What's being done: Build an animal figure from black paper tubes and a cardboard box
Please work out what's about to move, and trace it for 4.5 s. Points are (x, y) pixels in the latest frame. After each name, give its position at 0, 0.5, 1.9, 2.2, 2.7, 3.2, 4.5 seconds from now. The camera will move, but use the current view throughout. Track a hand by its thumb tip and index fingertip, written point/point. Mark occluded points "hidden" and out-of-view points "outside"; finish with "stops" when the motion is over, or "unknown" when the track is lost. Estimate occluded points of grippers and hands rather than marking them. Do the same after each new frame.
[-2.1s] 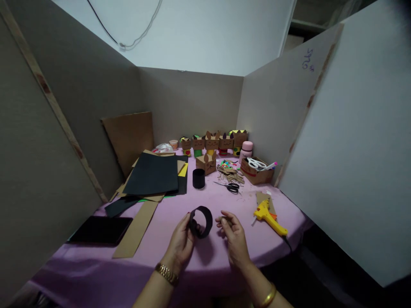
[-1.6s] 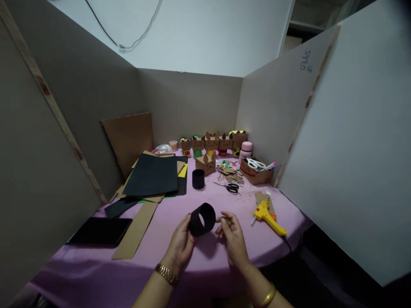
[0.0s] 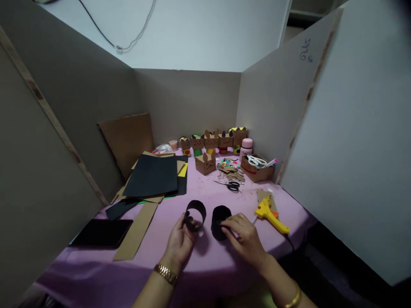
black paper tube: (195, 216) (193, 215) (196, 218) (196, 217) (195, 217) (196, 219) (198, 207)
black paper tube: (221, 222) (219, 219) (220, 215) (220, 214) (218, 218) (221, 214) (215, 227)
left hand: (186, 211)/(189, 212) (185, 215)/(188, 214) (186, 214)/(190, 206) (186, 215)/(190, 208) (185, 214)/(190, 206) (187, 214)/(188, 210) (209, 229)/(203, 218)
right hand: (225, 228)/(219, 226) (234, 235)/(226, 234) (230, 232)/(224, 229) (230, 231)/(224, 228) (229, 241)/(216, 237) (230, 228)/(230, 224) (223, 233)/(226, 245)

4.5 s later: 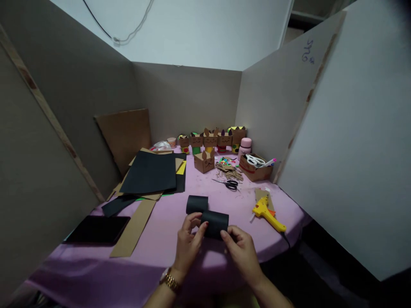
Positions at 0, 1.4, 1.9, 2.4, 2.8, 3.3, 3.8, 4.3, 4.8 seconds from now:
black paper tube: (197, 204) (198, 210) (195, 216) (202, 230) (206, 230) (202, 236) (195, 231) stops
black paper tube: (215, 224) (226, 214) (229, 214) (224, 212) (224, 212) (224, 212) (224, 215) (214, 214) (214, 214)
left hand: (208, 227)/(202, 216) (191, 211)/(188, 205) (183, 213)/(179, 206) (198, 219)/(195, 211) (188, 215)/(199, 212) (195, 220)/(199, 217) (184, 217)/(187, 210) (184, 221)/(188, 213) (186, 242)/(193, 241)
right hand: (222, 230)/(225, 243) (226, 219)/(221, 217) (229, 219)/(224, 217) (209, 237)/(205, 230) (216, 234)/(214, 237) (219, 237)/(214, 229) (227, 223)/(219, 216) (208, 236)/(203, 227) (211, 239)/(200, 225)

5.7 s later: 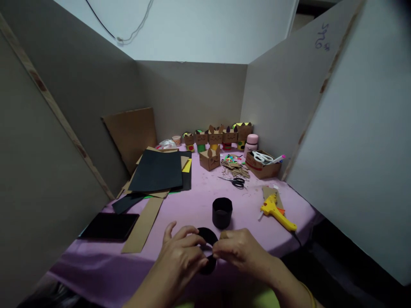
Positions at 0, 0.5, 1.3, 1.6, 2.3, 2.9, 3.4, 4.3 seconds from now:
black paper tube: (207, 247) (206, 253) (209, 260) (208, 256) (211, 256) (211, 261) (210, 251) (179, 222)
black paper tube: (222, 213) (222, 213) (222, 213) (222, 213) (222, 213) (222, 213) (222, 213) (219, 233)
left hand: (205, 259)/(203, 265) (207, 262)/(205, 271) (201, 262)/(204, 268) (206, 267)/(205, 276) (212, 268)/(213, 269) (206, 261)/(207, 268) (207, 261)/(210, 264) (221, 241)/(219, 247)
right hand: (216, 254)/(213, 260) (213, 262)/(215, 266) (217, 257)/(219, 263) (213, 267)/(213, 271) (214, 270)/(214, 277) (221, 262)/(222, 270) (216, 263)/(213, 266) (224, 246)/(222, 250)

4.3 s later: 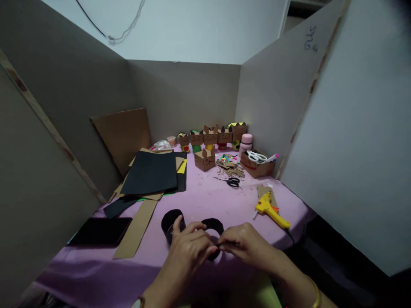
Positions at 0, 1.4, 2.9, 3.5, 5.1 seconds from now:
black paper tube: (171, 224) (171, 224) (180, 225) (182, 215) (180, 219)
black paper tube: (213, 235) (221, 255) (213, 221) (205, 218) (204, 225)
left hand: (215, 243)/(213, 249) (215, 260)/(215, 267) (180, 231)/(183, 227) (182, 221)/(185, 208) (177, 223)/(168, 207)
right hand: (218, 248)/(216, 252) (229, 259)/(228, 265) (219, 225)/(216, 223) (209, 224)/(207, 218) unknown

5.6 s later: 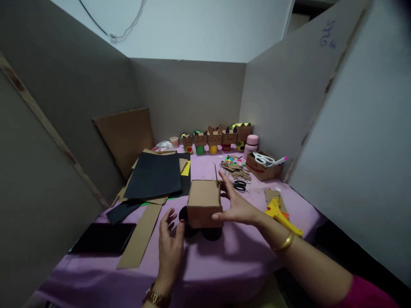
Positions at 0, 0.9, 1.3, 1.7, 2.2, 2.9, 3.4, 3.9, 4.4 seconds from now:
black paper tube: (185, 222) (185, 222) (185, 222) (185, 222) (185, 222) (189, 222) (188, 221) (190, 216) (201, 175)
black paper tube: (212, 232) (212, 232) (212, 232) (212, 232) (212, 232) (212, 232) (212, 232) (212, 229) (209, 186)
cardboard box with animal face: (205, 204) (200, 201) (203, 204) (201, 205) (203, 205) (217, 168) (216, 165) stops
left hand: (180, 220)/(173, 209) (175, 213)/(173, 207) (176, 214)/(174, 208) (176, 214)/(174, 209) (182, 219)/(174, 209) (187, 226)/(180, 213) (183, 223)/(181, 214) (177, 221)/(174, 213) (175, 221)/(173, 215)
right hand: (213, 220)/(220, 171) (210, 227)/(225, 177) (216, 236)/(236, 185) (227, 246)/(239, 207) (216, 231)/(238, 187) (213, 166)/(235, 154) (214, 164)/(221, 152) (199, 212)/(198, 216) (212, 173)/(204, 165)

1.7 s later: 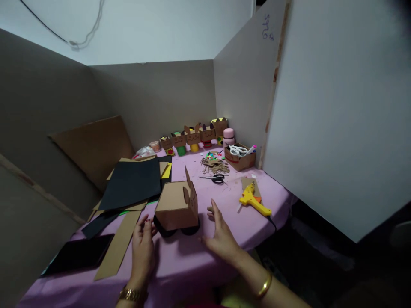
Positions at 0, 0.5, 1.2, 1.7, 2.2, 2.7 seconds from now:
black paper tube: (163, 230) (163, 230) (165, 225) (164, 224) (167, 219) (178, 177)
black paper tube: (190, 230) (190, 230) (190, 230) (190, 230) (189, 227) (187, 186)
cardboard box with animal face: (177, 206) (178, 206) (196, 167) (194, 165) stops
left hand: (149, 219)/(149, 215) (153, 224)/(147, 215) (160, 230)/(154, 218) (155, 227)/(155, 219) (150, 226)/(149, 219) (149, 227)/(150, 221)
right hand: (202, 240)/(213, 201) (182, 228)/(206, 184) (188, 167)/(208, 151) (186, 165)/(192, 152) (173, 213)/(173, 217) (187, 174)/(178, 168)

